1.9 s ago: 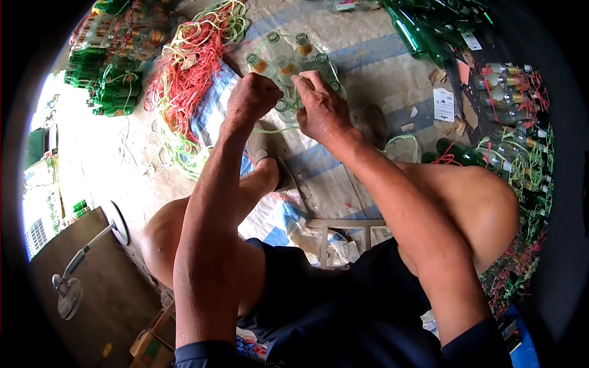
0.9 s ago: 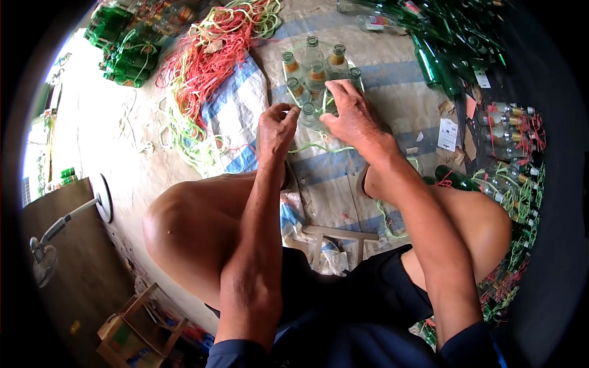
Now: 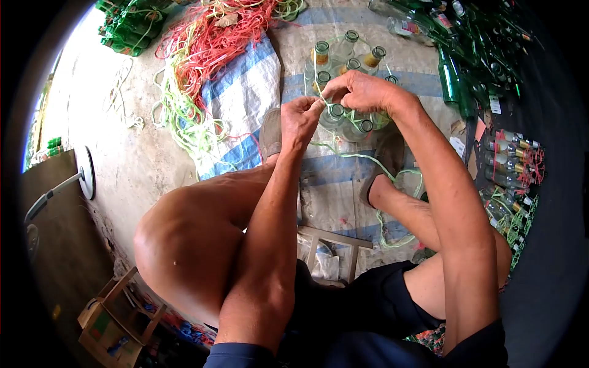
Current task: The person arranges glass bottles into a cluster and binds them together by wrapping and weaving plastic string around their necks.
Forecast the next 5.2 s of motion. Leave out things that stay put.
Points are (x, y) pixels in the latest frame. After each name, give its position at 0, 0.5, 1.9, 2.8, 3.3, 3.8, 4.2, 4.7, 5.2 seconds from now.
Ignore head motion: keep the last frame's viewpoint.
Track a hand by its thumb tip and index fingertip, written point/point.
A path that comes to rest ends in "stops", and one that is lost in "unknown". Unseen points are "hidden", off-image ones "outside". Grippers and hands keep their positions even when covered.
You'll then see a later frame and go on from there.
cluster of clear glass bottles: (350, 85) (350, 85) (350, 85) (350, 85) (350, 85) (349, 84) (353, 84) (355, 84) (358, 98)
light green plastic string: (329, 103) (330, 101) (348, 100) (349, 99) (348, 98) (347, 101) (351, 101) (356, 103) (365, 122)
left hand: (324, 100)/(321, 102) (328, 97)/(322, 103) (334, 98)/(335, 104) (333, 97)/(335, 102) (330, 104)/(336, 106) (327, 102)/(329, 105) (322, 99)/(315, 77) (322, 96)/(325, 75) (331, 122)/(331, 105)
right hand: (347, 101)/(327, 99) (350, 102)/(336, 98) (372, 97)/(384, 100) (384, 90)/(386, 95) (376, 86)/(376, 92) (375, 89)/(370, 86) (361, 128)/(372, 123) (363, 133)/(370, 127) (381, 151)/(385, 144)

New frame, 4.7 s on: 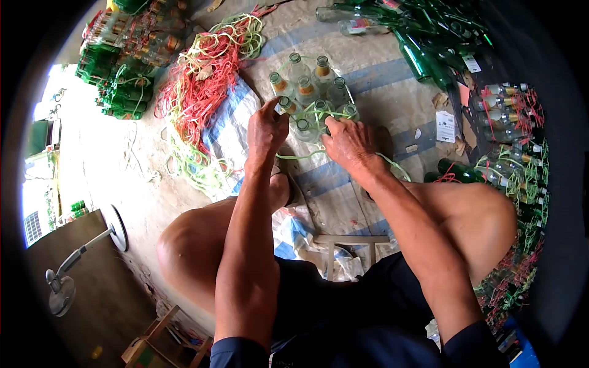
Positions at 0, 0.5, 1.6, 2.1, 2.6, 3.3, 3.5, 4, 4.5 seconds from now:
cluster of clear glass bottles: (311, 97) (317, 108) (328, 147) (332, 148) (329, 145) (326, 146) stops
light green plastic string: (315, 112) (326, 126) (340, 169) (342, 164) (338, 160) (330, 162) (330, 161) (334, 162) (330, 165)
left hand: (284, 117)/(282, 99) (296, 136)/(292, 121) (329, 180)/(317, 177) (326, 171)/(321, 168) (324, 159)/(321, 155) (318, 158)/(311, 155) (314, 160)/(306, 159) (310, 164)/(304, 163) (305, 175)/(300, 173)
right hand: (327, 136)/(332, 128) (349, 146)/(351, 138) (348, 176)/(352, 156) (350, 173)/(352, 154) (346, 173)/(350, 150) (342, 173)/(347, 151) (337, 168)/(344, 148) stops

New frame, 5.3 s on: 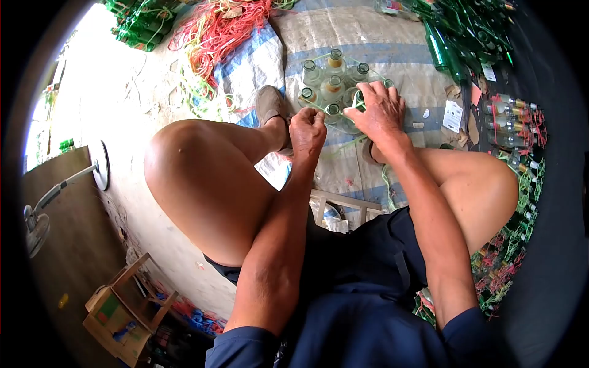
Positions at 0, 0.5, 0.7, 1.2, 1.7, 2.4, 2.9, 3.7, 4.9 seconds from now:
light green plastic string: (326, 110) (323, 109) (323, 108) (324, 107) (325, 104) (333, 93) (336, 88) (332, 89) (326, 97)
left hand: (321, 113)/(319, 114) (318, 110)/(315, 112) (316, 106)/(313, 108) (316, 104)/(313, 106) (322, 102)/(319, 107) (325, 98)/(326, 103) (327, 97)/(327, 102) (324, 99)/(327, 102) (312, 103)/(309, 104)
right hand: (351, 110)/(361, 90) (336, 95)/(325, 98) (332, 98)/(316, 101) (340, 97)/(320, 105) (335, 92)/(329, 94) (346, 84)/(341, 79) (348, 66)/(350, 64) (338, 64)/(339, 63) (329, 100)/(339, 73)

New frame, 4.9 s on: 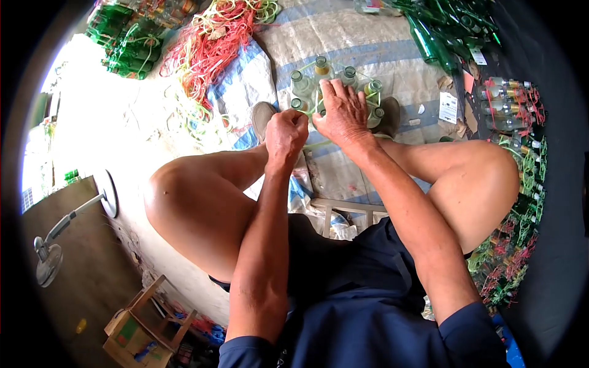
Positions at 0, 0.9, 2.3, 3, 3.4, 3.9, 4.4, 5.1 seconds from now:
light green plastic string: (317, 109) (312, 105) (335, 113) (333, 113) (333, 118) (321, 131) (317, 129) (315, 126)
left hand: (303, 117)/(301, 118) (290, 92)/(291, 92) (288, 102)/(287, 101) (310, 128)/(310, 125) (321, 133)/(319, 131) (319, 133)/(318, 131) (314, 130)/(313, 130) (312, 121)/(310, 128)
right hand: (319, 112)/(325, 84) (321, 112)/(327, 81) (376, 118)/(381, 107) (383, 84)/(385, 78) (388, 82)/(386, 74) (324, 113)/(316, 112) (324, 123)/(316, 127) (330, 122)/(320, 129)

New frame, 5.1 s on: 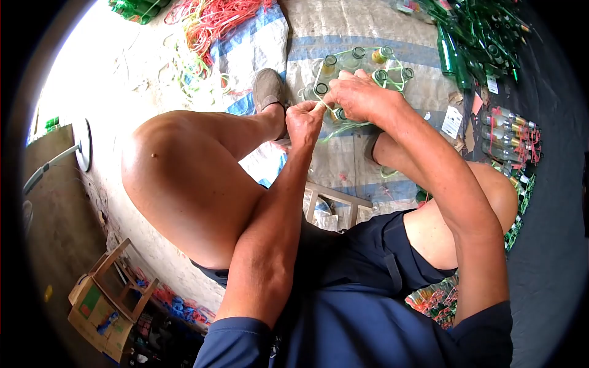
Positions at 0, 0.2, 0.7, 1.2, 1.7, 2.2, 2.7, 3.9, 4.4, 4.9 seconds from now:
light green plastic string: (329, 108) (329, 107) (337, 106) (345, 98) (345, 94) (342, 92) (339, 95) (334, 104) (338, 95) (331, 92)
left hand: (327, 101)/(320, 108) (328, 100)/(323, 108) (334, 102)/(334, 109) (331, 104)/(335, 104) (334, 101)/(337, 103) (334, 102)/(337, 104) (325, 103)/(324, 105) (320, 100)/(316, 101) (332, 87)/(328, 84) (326, 77)/(323, 74)
right hand: (349, 107)/(335, 112) (345, 102)/(336, 104) (355, 99)/(352, 96) (366, 89)/(369, 84) (367, 74)/(368, 72) (359, 68)/(359, 68) (362, 73)/(359, 71) (341, 111)/(344, 111) stops

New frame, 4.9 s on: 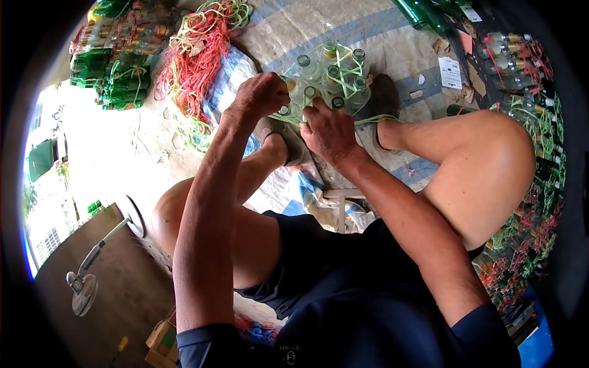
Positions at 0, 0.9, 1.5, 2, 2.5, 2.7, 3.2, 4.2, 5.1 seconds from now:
light green plastic string: (294, 110) (302, 108) (320, 117) (349, 126) (350, 130) (350, 130) (349, 130) (339, 131) (337, 131)
left hand: (283, 100)/(280, 98) (281, 101)/(276, 103) (297, 124)/(295, 127) (348, 132)/(347, 139) (349, 134)/(349, 142) (351, 134)/(352, 140) (349, 138)/(350, 140) (337, 130)/(338, 136) (336, 128)/(336, 145)
right hand: (306, 122)/(310, 118) (307, 130)/(314, 121) (339, 130)/(340, 129) (376, 107)/(365, 97) (377, 107)/(365, 94) (376, 105)/(365, 94) (375, 104)/(364, 94) (354, 134)/(346, 135) (352, 126)/(349, 123)

